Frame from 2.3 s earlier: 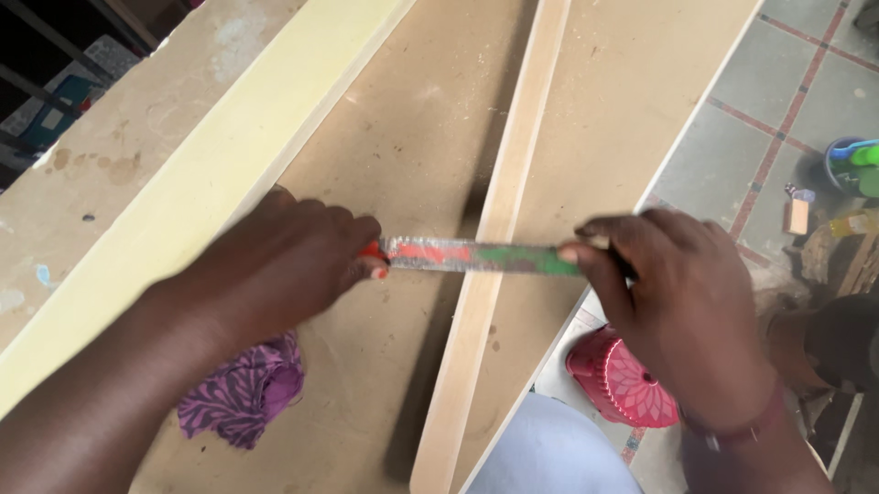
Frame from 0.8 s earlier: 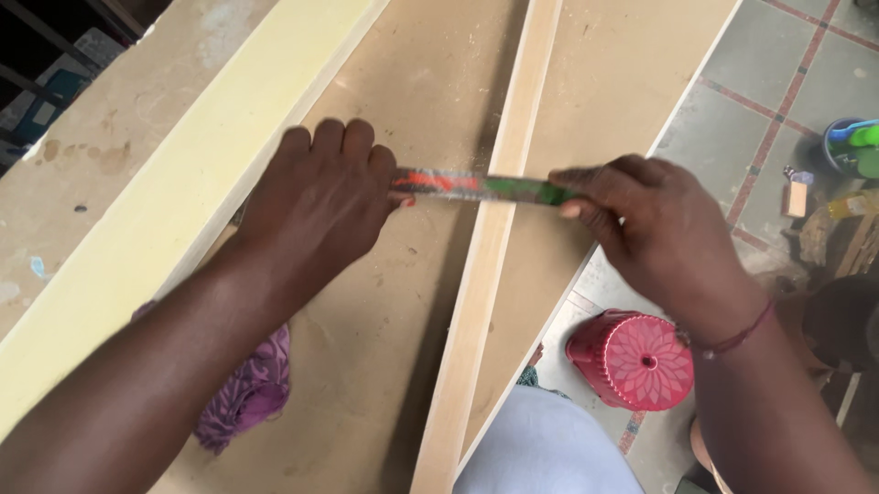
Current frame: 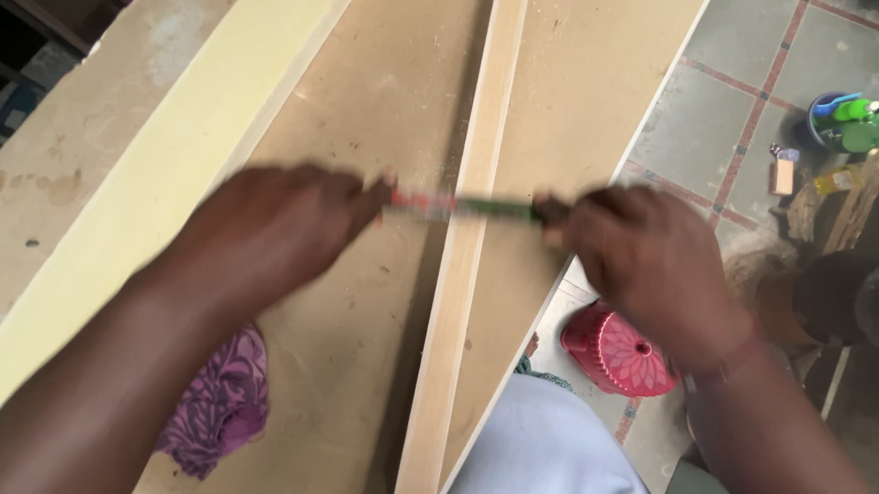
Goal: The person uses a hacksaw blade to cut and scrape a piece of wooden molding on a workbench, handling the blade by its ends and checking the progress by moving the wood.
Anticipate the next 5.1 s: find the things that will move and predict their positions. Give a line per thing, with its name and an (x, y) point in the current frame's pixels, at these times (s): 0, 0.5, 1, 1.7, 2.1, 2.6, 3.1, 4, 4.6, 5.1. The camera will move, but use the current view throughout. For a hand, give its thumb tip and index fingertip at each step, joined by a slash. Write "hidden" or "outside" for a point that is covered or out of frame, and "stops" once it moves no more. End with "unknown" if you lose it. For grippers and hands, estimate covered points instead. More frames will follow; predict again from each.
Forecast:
orange and green hacksaw blade: (460, 206) (468, 163) (467, 140) (468, 102) (471, 38) (492, 2) outside outside outside outside
narrow wooden molding strip: (463, 240) (463, 240) (463, 240) (463, 240) (463, 240) (463, 240) (463, 240) (463, 240) (463, 240) outside
left hand: (348, 217)/(376, 178) (364, 169)/(370, 138) (372, 148)/(379, 115) (379, 102)/(386, 80) (365, 54)/(380, 18) (409, 25)/(393, 27) (400, 4)/(395, 4) outside outside (501, 26)/(458, 29)
right hand: (566, 238)/(551, 227) (564, 198)/(543, 179) (561, 167)/(545, 153) (555, 140)/(541, 116) (553, 59)/(542, 49) (574, 21)/(564, 21) (568, 22)/(558, 24) outside outside outside

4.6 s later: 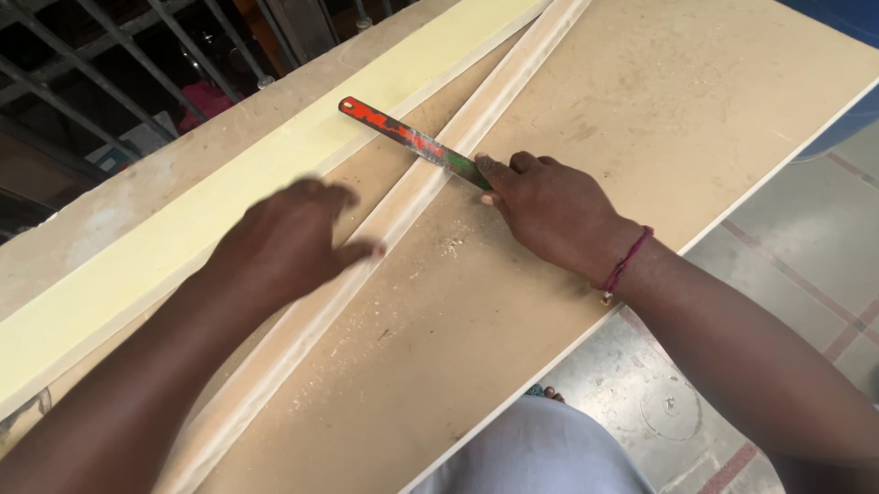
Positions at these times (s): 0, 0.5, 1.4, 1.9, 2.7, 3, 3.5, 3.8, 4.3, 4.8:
orange and green hacksaw blade: (448, 159) (396, 218) (507, 137) (591, 89) (610, 91) (594, 114) (615, 68) (622, 64) (617, 53) (601, 75)
narrow wooden molding strip: (380, 231) (344, 263) (387, 272) (404, 248) (418, 228) (406, 229) (403, 224) (407, 211) (401, 217) (406, 210)
left hand: (375, 251)/(341, 217) (360, 291)/(315, 289) (389, 311)/(354, 280) (412, 278)/(376, 257) (537, 133)/(531, 56) (524, 143)/(562, 39) (514, 151)/(539, 52) (485, 151)/(545, 66) (484, 160)/(547, 35) (489, 154)/(543, 38)
right hand: (487, 202)/(486, 161) (464, 253)/(421, 214) (542, 153)/(519, 126) (620, 130)/(599, 90) (630, 125)/(605, 88) (632, 137)/(591, 102) (648, 100)/(625, 71) (649, 93)/(629, 59) (648, 65)/(627, 44) (636, 89)/(616, 71)

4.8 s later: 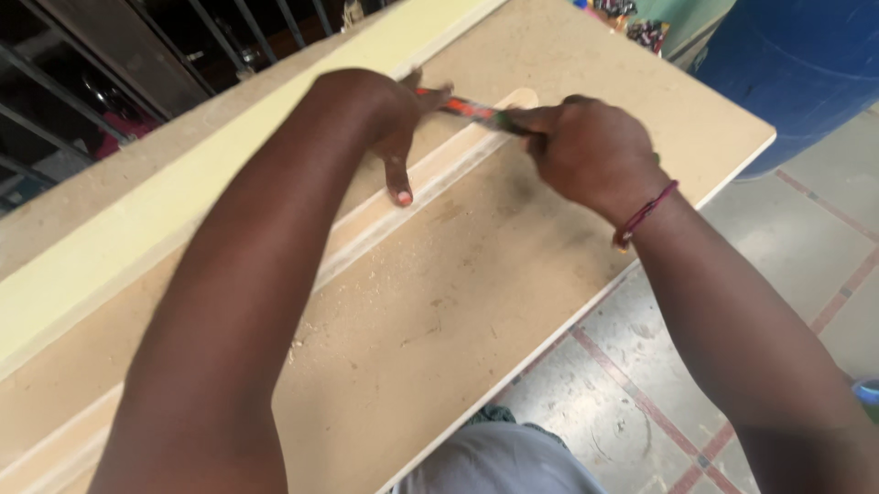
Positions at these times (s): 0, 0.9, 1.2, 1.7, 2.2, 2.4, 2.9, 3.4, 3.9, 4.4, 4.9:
orange and green hacksaw blade: (503, 121) (507, 117) (498, 130) (577, 87) (541, 117) (553, 109) (551, 114) (508, 137) (468, 161) (541, 99) (523, 112)
narrow wooden molding strip: (334, 251) (363, 249) (335, 258) (335, 259) (340, 261) (340, 259) (339, 268) (346, 258) (342, 258) (341, 264) (344, 265)
left hand: (396, 203)/(447, 84) (439, 190)/(412, 176) (452, 194)/(426, 184) (457, 198)/(431, 181) (453, 212)/(433, 190) (455, 208)/(434, 185) (449, 218)/(438, 194) (456, 209)/(438, 192) (460, 209)/(433, 189) (439, 230)/(406, 212) (444, 214)/(411, 205)
right hand: (535, 135)/(518, 116) (527, 140)/(508, 118) (534, 157)/(519, 130) (582, 123)/(575, 89) (561, 147)/(553, 114) (571, 148)/(559, 118) (557, 144)/(556, 106) (529, 176)/(519, 136) (500, 193)/(488, 154) (553, 133)/(556, 95) (539, 146)/(535, 110)

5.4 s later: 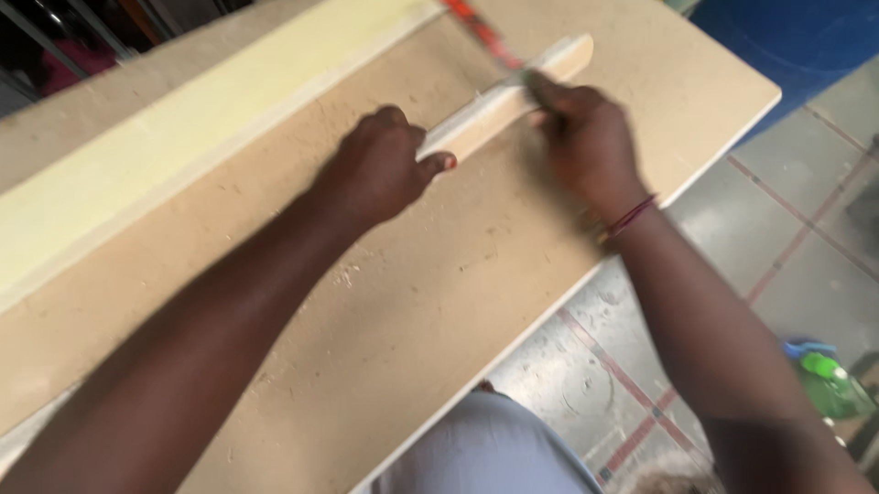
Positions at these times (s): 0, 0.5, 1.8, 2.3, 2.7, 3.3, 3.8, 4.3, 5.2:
orange and green hacksaw blade: (526, 75) (492, 100) (456, 124) (523, 80) (522, 87) (476, 139) (520, 109) (520, 107) (488, 110)
narrow wooden molding strip: (341, 217) (340, 214) (351, 221) (350, 215) (355, 217) (353, 222) (359, 212) (348, 234) (324, 236)
left hand: (451, 163)/(416, 162) (457, 164)/(416, 157) (459, 161)/(423, 141) (460, 171)/(419, 147) (459, 178)/(417, 152) (458, 186)/(417, 103) (421, 216)/(381, 185) (421, 211)/(380, 179) (402, 199)/(337, 199)
right hand: (540, 121)/(531, 84) (516, 145)/(516, 101) (496, 163)/(482, 120) (533, 117)/(530, 77) (533, 126)/(527, 84) (501, 183)/(497, 138) (524, 147)/(529, 102) (523, 140)/(522, 99) (494, 150)/(481, 103)

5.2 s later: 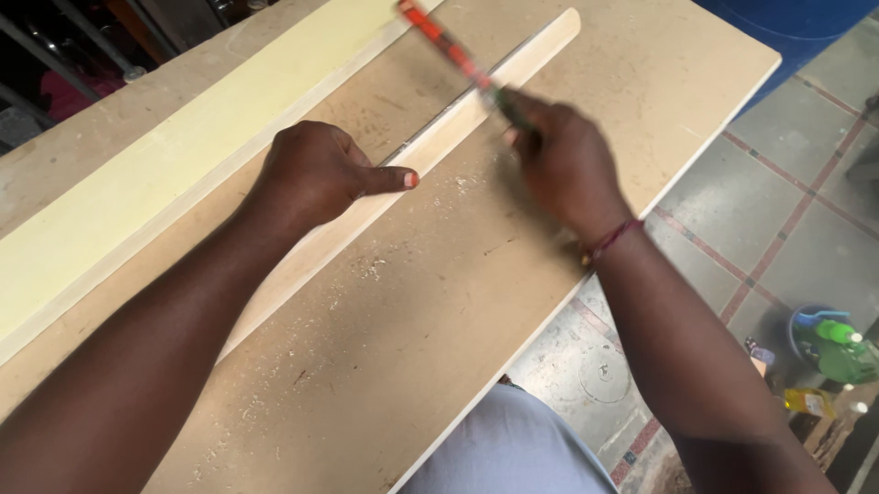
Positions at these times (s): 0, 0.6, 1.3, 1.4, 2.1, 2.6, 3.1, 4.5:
orange and green hacksaw blade: (492, 93) (464, 117) (476, 141) (442, 177) (482, 129) (455, 140) (426, 179) (464, 161)
narrow wooden molding strip: (336, 231) (353, 235) (346, 233) (345, 234) (333, 252) stops
left hand: (411, 189)/(346, 193) (431, 194)/(341, 117) (395, 241)/(354, 203) (398, 242)/(354, 200) (381, 262)/(324, 239) (378, 264)/(330, 233) (376, 265)/(325, 237) (373, 264)/(321, 240)
right hand: (500, 133)/(485, 87) (496, 153)/(481, 115) (507, 182)/(492, 137) (480, 224)/(455, 174) (515, 167)/(491, 125) (510, 185)/(478, 143) (486, 223)/(456, 185) (516, 201)/(494, 153)

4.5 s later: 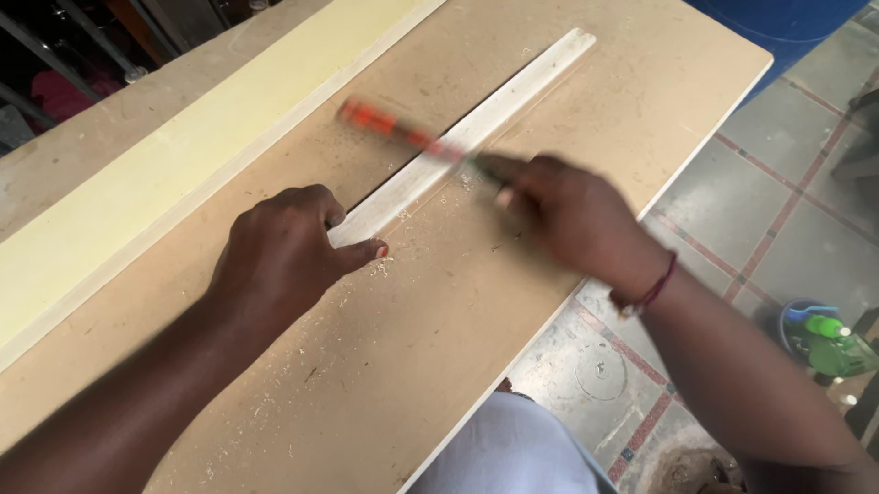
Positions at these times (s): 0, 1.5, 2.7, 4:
orange and green hacksaw blade: (470, 159) (524, 117) (447, 174) (413, 222)
narrow wooden molding strip: (335, 244) (355, 263) stops
left hand: (381, 258)/(329, 234) (446, 86)/(443, 89) (374, 130)/(369, 125) (332, 184)/(325, 171)
right hand: (520, 199)/(499, 151) (537, 133)/(559, 133) (471, 187)/(492, 193) (435, 243)/(468, 239)

